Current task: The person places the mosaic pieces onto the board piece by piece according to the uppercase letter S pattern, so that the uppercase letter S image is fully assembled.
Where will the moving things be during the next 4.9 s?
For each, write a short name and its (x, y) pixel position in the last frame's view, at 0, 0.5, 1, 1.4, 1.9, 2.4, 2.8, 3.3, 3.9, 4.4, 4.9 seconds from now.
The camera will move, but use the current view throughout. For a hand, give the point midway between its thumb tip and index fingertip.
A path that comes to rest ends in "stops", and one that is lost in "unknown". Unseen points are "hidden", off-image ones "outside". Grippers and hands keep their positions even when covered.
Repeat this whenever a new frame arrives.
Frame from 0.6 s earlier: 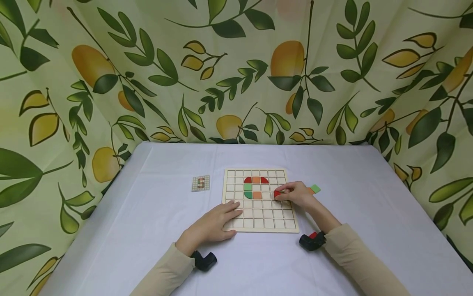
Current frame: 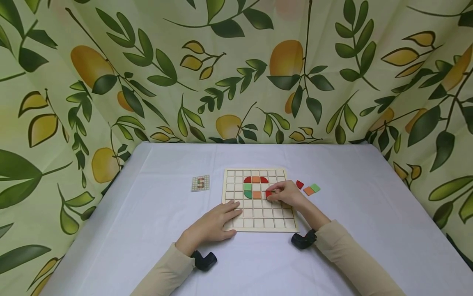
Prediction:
right hand: (270, 196) (266, 197) (266, 197) (266, 197) (269, 196) (273, 196) (280, 195) (290, 193) (302, 192) (311, 190) (318, 188)

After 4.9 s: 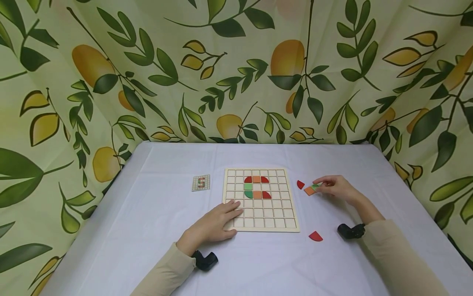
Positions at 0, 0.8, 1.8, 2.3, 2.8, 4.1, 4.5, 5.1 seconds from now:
light green square mosaic piece: (316, 187) (316, 187) (316, 188) (311, 188) (306, 191) (287, 198) (283, 200) (275, 202)
right hand: (318, 188) (321, 189) (322, 190) (318, 191) (311, 194) (293, 201) (287, 203) (280, 205)

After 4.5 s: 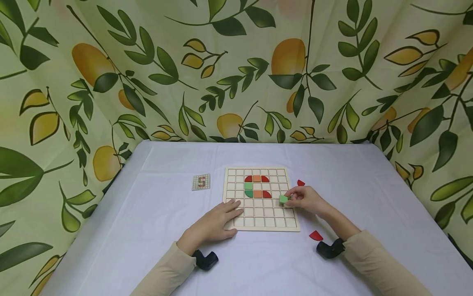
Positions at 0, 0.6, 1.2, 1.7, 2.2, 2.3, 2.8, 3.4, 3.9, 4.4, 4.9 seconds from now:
light green square mosaic piece: (283, 199) (275, 201) (271, 202) stops
right hand: (288, 203) (280, 204) (276, 205) (273, 205) (272, 205) (272, 205) (273, 203) (282, 203) (290, 208) (296, 214) (306, 225)

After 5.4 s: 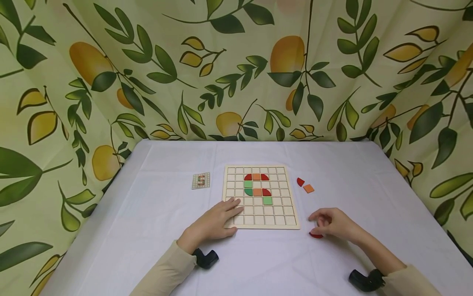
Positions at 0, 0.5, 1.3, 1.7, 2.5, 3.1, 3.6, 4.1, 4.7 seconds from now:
red quarter-circle mosaic piece: (316, 235) (314, 234) (309, 222) (309, 222) (308, 221) (302, 212) (292, 211) (283, 209) (273, 209)
right hand: (314, 230) (320, 235) (314, 226) (316, 229) (314, 227) (307, 217) (296, 216) (287, 214) (277, 214)

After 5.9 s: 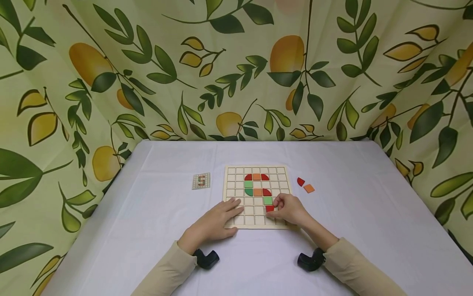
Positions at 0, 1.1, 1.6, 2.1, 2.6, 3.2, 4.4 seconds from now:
right hand: (273, 214) (276, 212) (280, 211) (292, 203) (305, 199) (313, 193) (315, 190)

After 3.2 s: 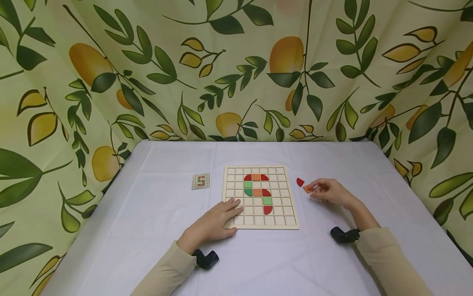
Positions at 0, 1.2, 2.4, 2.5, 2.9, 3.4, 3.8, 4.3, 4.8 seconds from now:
orange square mosaic piece: (307, 189) (308, 189) (308, 188) (308, 188) (307, 187) (301, 188) (296, 191) (289, 195) (282, 197)
right hand: (313, 194) (315, 190) (316, 191) (316, 191) (314, 190) (308, 192) (303, 195) (297, 199) (289, 202)

